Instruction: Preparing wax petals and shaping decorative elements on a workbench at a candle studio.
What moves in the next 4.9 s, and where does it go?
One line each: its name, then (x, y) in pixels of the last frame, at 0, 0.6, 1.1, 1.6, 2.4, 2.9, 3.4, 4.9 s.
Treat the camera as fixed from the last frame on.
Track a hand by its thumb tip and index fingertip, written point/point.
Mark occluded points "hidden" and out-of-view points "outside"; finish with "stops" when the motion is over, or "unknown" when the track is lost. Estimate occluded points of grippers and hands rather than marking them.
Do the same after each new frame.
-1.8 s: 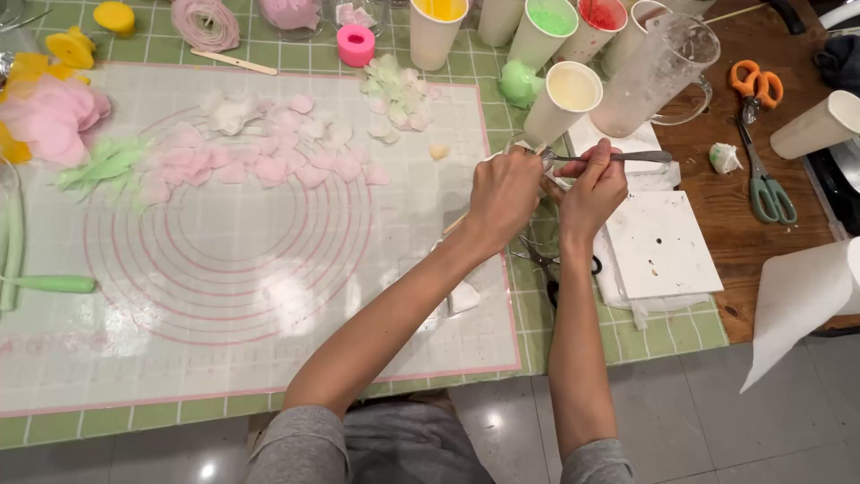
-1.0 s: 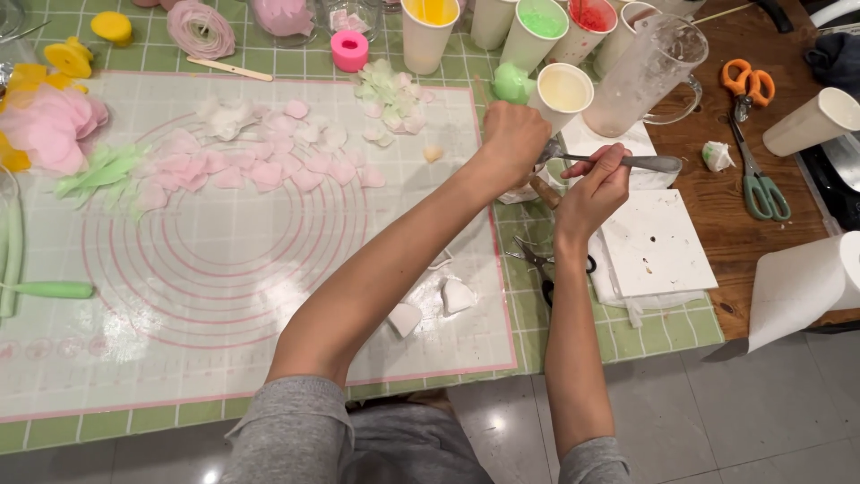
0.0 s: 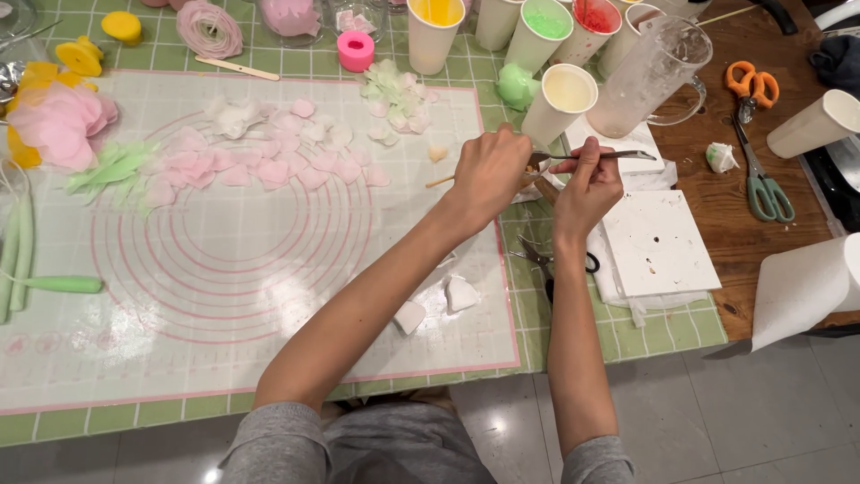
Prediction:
metal spoon: (587, 156) (587, 157) (594, 158) (600, 158) (585, 158) (585, 158) (604, 164) (586, 159)
thin wooden stick: (464, 173) (474, 150) (480, 119) (479, 104) (446, 176) (462, 177) (458, 161) (443, 119)
left hand: (516, 168)/(516, 160) (517, 170)/(517, 162) (518, 135)/(521, 136) (512, 131)/(519, 129) (488, 164)/(495, 154) (517, 172)/(512, 170) (491, 161)/(499, 159) (477, 139)/(487, 135)
right hand: (593, 140)/(575, 156) (596, 142)/(574, 158) (603, 144)/(580, 162) (612, 149)/(585, 163) (599, 140)/(575, 157) (592, 142)/(571, 158) (631, 154)/(597, 169) (593, 143)/(571, 161)

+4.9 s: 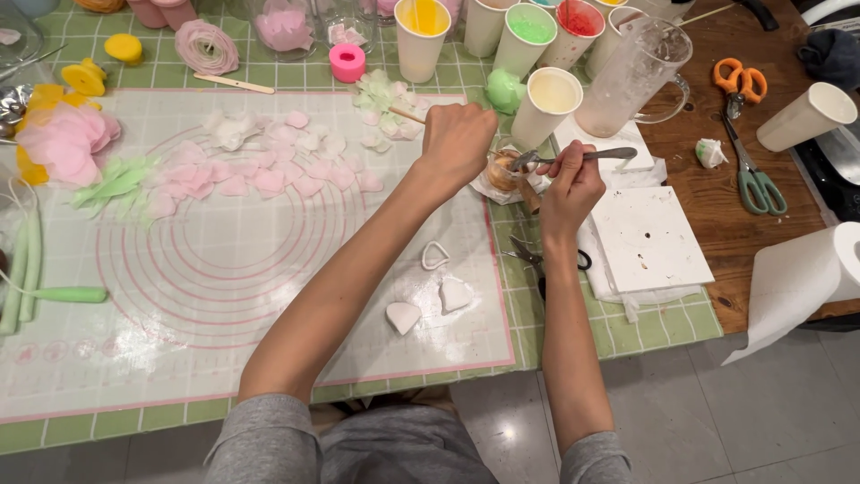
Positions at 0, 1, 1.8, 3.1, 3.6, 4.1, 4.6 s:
metal spoon: (571, 159) (565, 157) (569, 150) (493, 127) (537, 154) (521, 163) (525, 173)
thin wooden stick: (433, 126) (546, 92) (563, 91) stops
small glass pot with wooden handle: (505, 169) (505, 169) (505, 169) (502, 185) (516, 189) (512, 182) (512, 181)
left hand: (466, 144)/(475, 140) (540, 51)/(540, 47) (594, 174)/(623, 150) (491, 136)/(495, 131) (536, 156)/(543, 144) (513, 152)/(522, 146) (503, 178)/(520, 169)
right hand: (577, 143)/(557, 161) (578, 143)/(555, 163) (553, 155)/(548, 161) (524, 201)/(517, 208) (539, 205)/(528, 209) (539, 204)/(528, 206) (533, 210)/(542, 200)

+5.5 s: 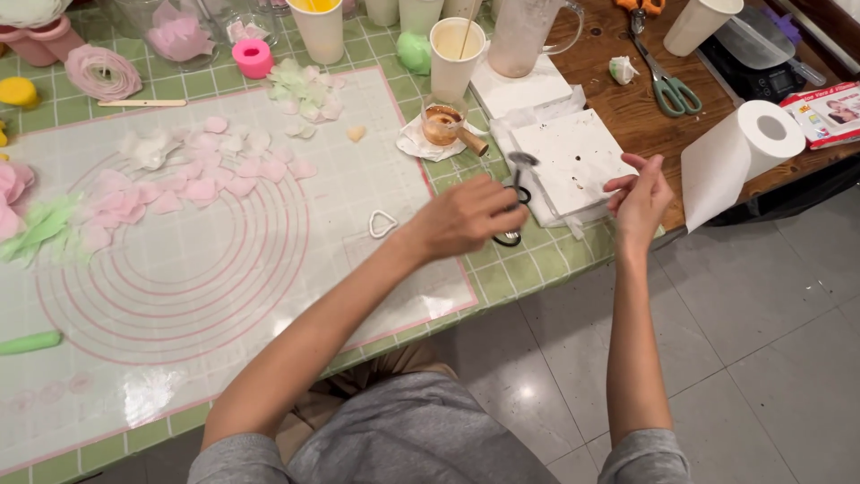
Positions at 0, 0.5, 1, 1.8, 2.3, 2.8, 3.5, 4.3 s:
metal spoon: (517, 179) (480, 183) (472, 174) (466, 203) stops
black scissors: (511, 222) (497, 214) (564, 213) hidden hidden hidden hidden hidden
bunch of white wax petals: (148, 148) (148, 148) (148, 148) (148, 148) (148, 148) (162, 145) (158, 148) (174, 102)
left hand: (502, 216)/(517, 215) (455, 213)/(474, 207) (419, 208)/(448, 198) (293, 193)/(299, 172) (44, 196)/(38, 183) (181, 156)/(163, 120) (175, 163)/(159, 145) (182, 100)/(176, 86)
right hand: (656, 155)/(618, 159) (501, 226)/(504, 197) (562, 229)/(566, 208) (524, 138)/(522, 146) (196, 259)/(204, 252) (177, 287)/(189, 275) (174, 289)/(186, 280) (172, 286)/(184, 282)

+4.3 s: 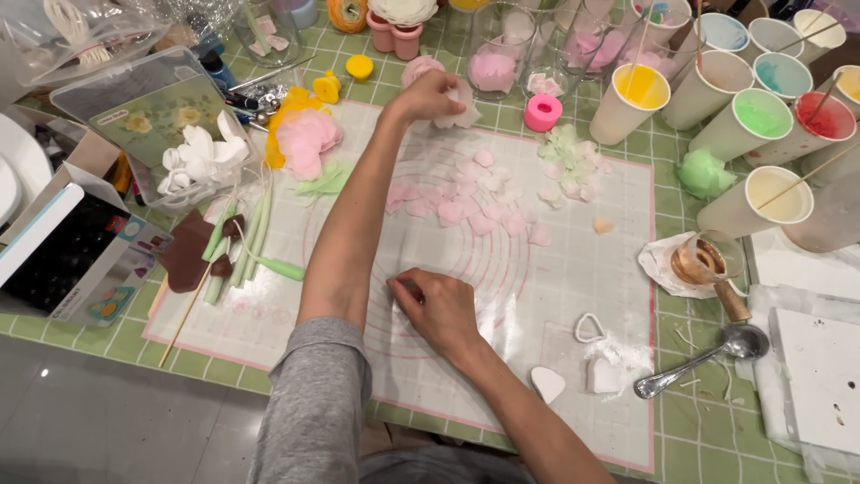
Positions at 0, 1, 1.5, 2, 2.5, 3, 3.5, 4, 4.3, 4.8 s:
left hand: (463, 107)/(464, 92) (458, 123)/(465, 104) (452, 118)/(466, 102) (429, 126)/(423, 115) (440, 114)/(433, 112) (415, 127)/(414, 123) (426, 171)/(424, 154) (429, 121)/(432, 113) (411, 119)/(417, 112) (489, 186)/(520, 177)

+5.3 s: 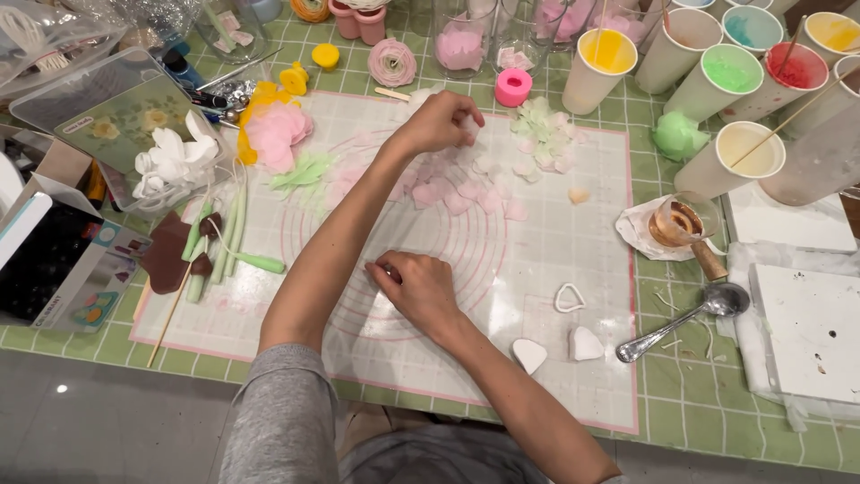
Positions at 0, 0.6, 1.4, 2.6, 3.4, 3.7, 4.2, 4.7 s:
small cluster of whitish petals: (470, 134) (476, 152) (501, 163) (496, 104) (485, 98) stops
left hand: (467, 143)/(474, 125) (467, 150)/(471, 148) (484, 163)/(496, 160) (490, 103)/(502, 100) (529, 165)/(534, 154) (534, 123)/(543, 114) (539, 125)/(554, 116) (539, 116)/(541, 116)
right hand: (370, 267)/(379, 271) (371, 266)/(377, 269) (379, 272)/(384, 273) (382, 269)/(388, 270) (384, 271)/(396, 281) (382, 276)/(398, 279) stops

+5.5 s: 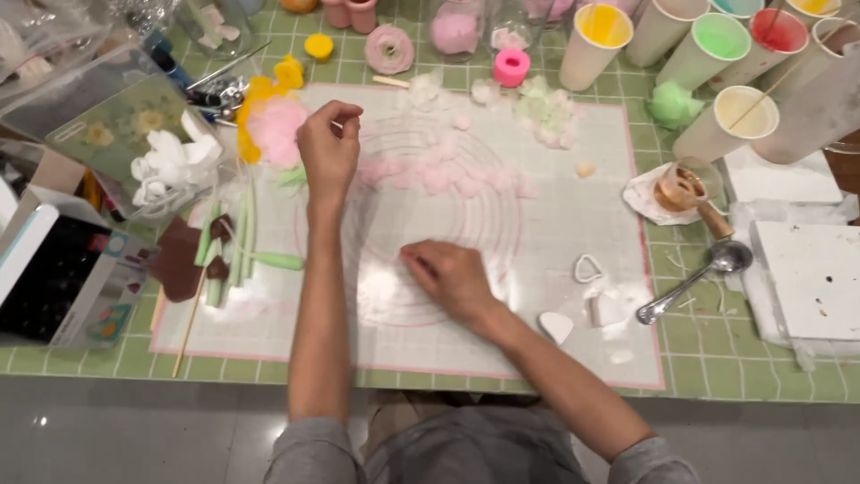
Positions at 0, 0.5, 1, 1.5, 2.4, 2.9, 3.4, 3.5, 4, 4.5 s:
left hand: (356, 122)/(362, 113) (353, 126)/(358, 119) (367, 114)/(373, 108) (398, 137)/(405, 137) (290, 129)/(286, 119) (265, 156)/(266, 148) (341, 176)/(335, 157) (339, 173)/(336, 162) (366, 135)/(369, 132) (336, 118)/(344, 108)
right hand: (408, 263)/(407, 258) (412, 237)/(421, 231) (574, 171)/(591, 162) (710, 142)/(709, 138) (564, 207)/(578, 201) (484, 220)/(483, 207) (491, 232)/(489, 220) (493, 232)/(490, 220) (495, 236)/(493, 225) (494, 238)/(493, 226)

